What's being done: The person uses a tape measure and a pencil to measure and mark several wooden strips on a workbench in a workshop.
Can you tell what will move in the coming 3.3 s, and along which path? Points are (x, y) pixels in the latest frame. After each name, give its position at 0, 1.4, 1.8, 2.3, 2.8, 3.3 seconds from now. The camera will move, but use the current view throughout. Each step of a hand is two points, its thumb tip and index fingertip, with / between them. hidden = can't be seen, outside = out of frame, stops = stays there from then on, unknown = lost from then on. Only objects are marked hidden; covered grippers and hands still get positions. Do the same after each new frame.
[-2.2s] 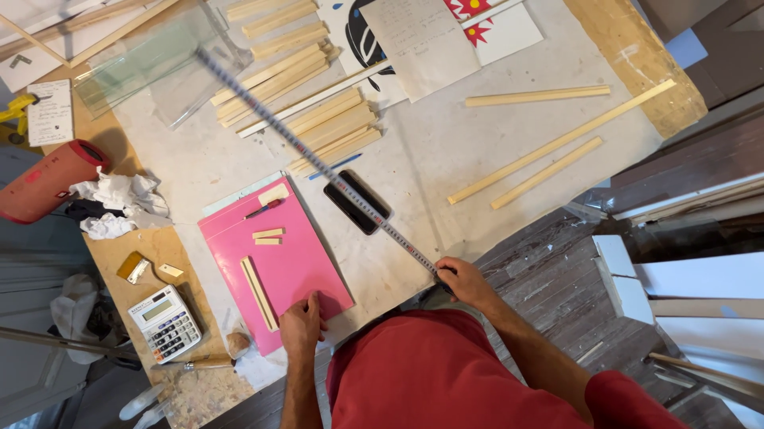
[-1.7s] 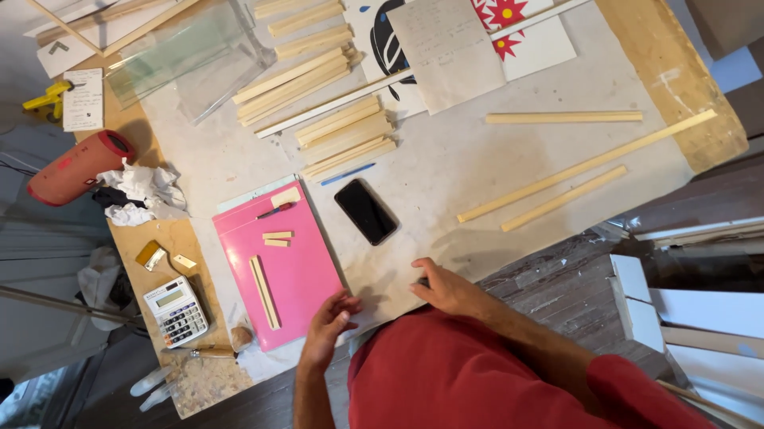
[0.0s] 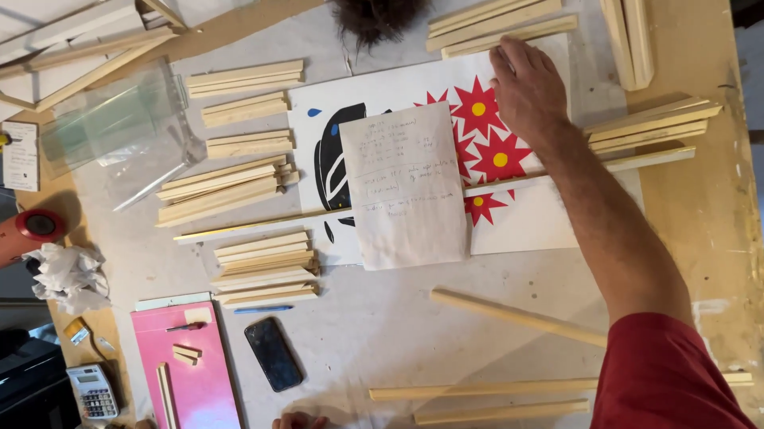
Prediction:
right hand: (492, 83)/(494, 50) (505, 22)/(514, 18) (505, 40)/(500, 15) (466, 165)/(468, 160) (436, 342)/(428, 339) (446, 355)/(442, 349)

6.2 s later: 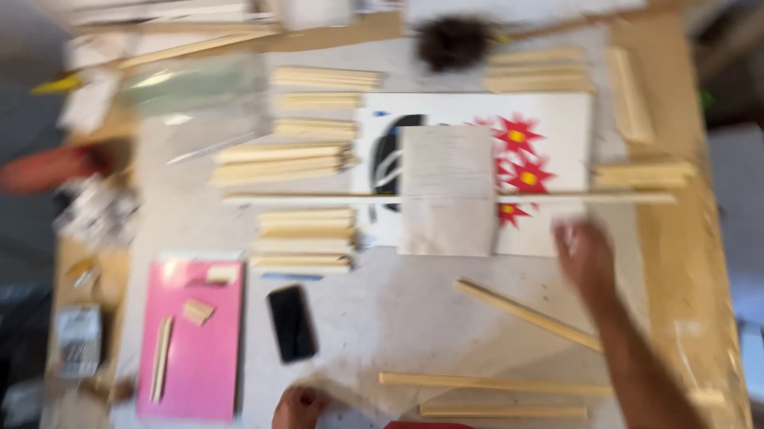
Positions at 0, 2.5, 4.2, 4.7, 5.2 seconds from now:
dark blue tape measure: hidden outside (379, 406) outside outside
left hand: (322, 397)/(315, 395) outside unknown
right hand: (555, 230)/(565, 239) (457, 419)/(446, 399) (397, 397)/(389, 391) outside outside

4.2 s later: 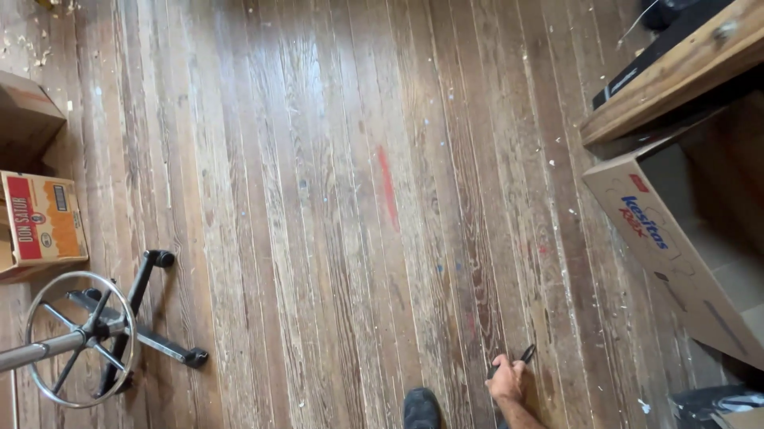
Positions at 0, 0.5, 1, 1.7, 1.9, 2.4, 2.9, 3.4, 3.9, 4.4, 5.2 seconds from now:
dark blue tape measure: (501, 373) outside hidden hidden hidden hidden hidden hidden hidden hidden hidden
right hand: (488, 378)/(493, 361) outside unknown

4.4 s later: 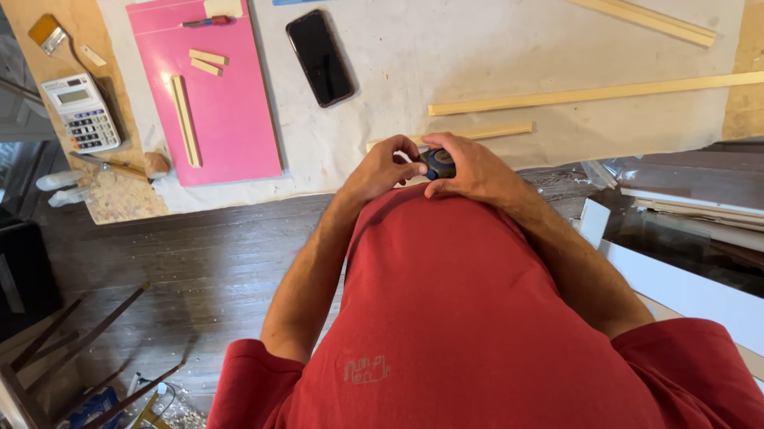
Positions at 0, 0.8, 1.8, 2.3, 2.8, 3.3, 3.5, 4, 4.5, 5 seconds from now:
dark blue tape measure: (438, 163) (611, 112) (605, 115) (603, 115) (604, 116) (605, 117) (606, 113) (599, 112) stops
left hand: (425, 168)/(418, 158) (351, 137)/(352, 140) (323, 146)/(328, 146) stops
right hand: (422, 199)/(424, 139) (595, 119)/(606, 95) (592, 120)/(602, 96) (592, 120)/(602, 98) (590, 122)/(601, 101) (590, 120)/(600, 102) (591, 118)/(601, 102) (579, 114)/(597, 104) stops

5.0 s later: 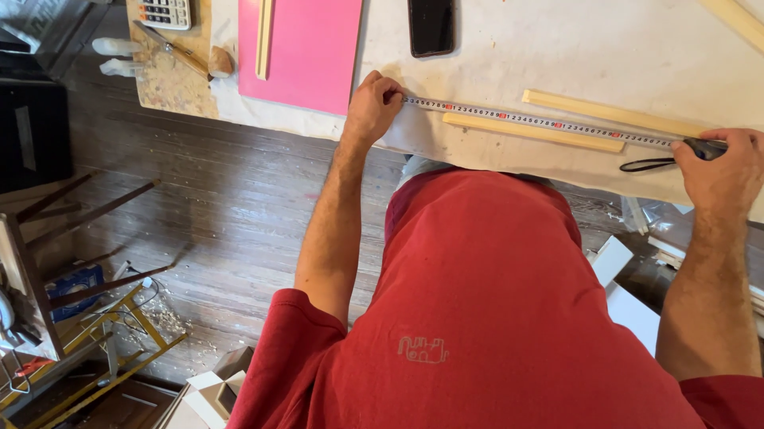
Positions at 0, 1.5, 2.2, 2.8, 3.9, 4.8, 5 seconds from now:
dark blue tape measure: (704, 148) (705, 156) (687, 163) (710, 143) (686, 136) (717, 155) hidden
blue pencil: hidden hidden (699, 164) (717, 148) (698, 144) (727, 169) (687, 131)

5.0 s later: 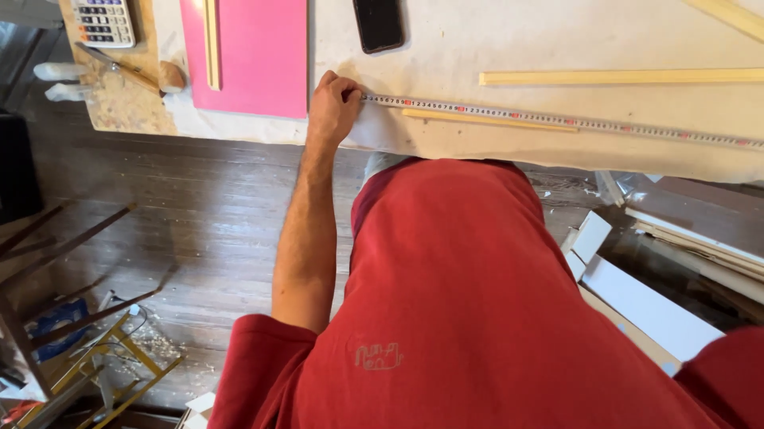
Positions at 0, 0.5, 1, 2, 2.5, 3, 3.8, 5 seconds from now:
short wooden strip: (489, 120) (489, 120) (483, 119) (462, 119) (388, 99) (388, 99) (469, 106) (465, 107)
blue pencil: (637, 98) (536, 23) hidden hidden outside hidden hidden hidden

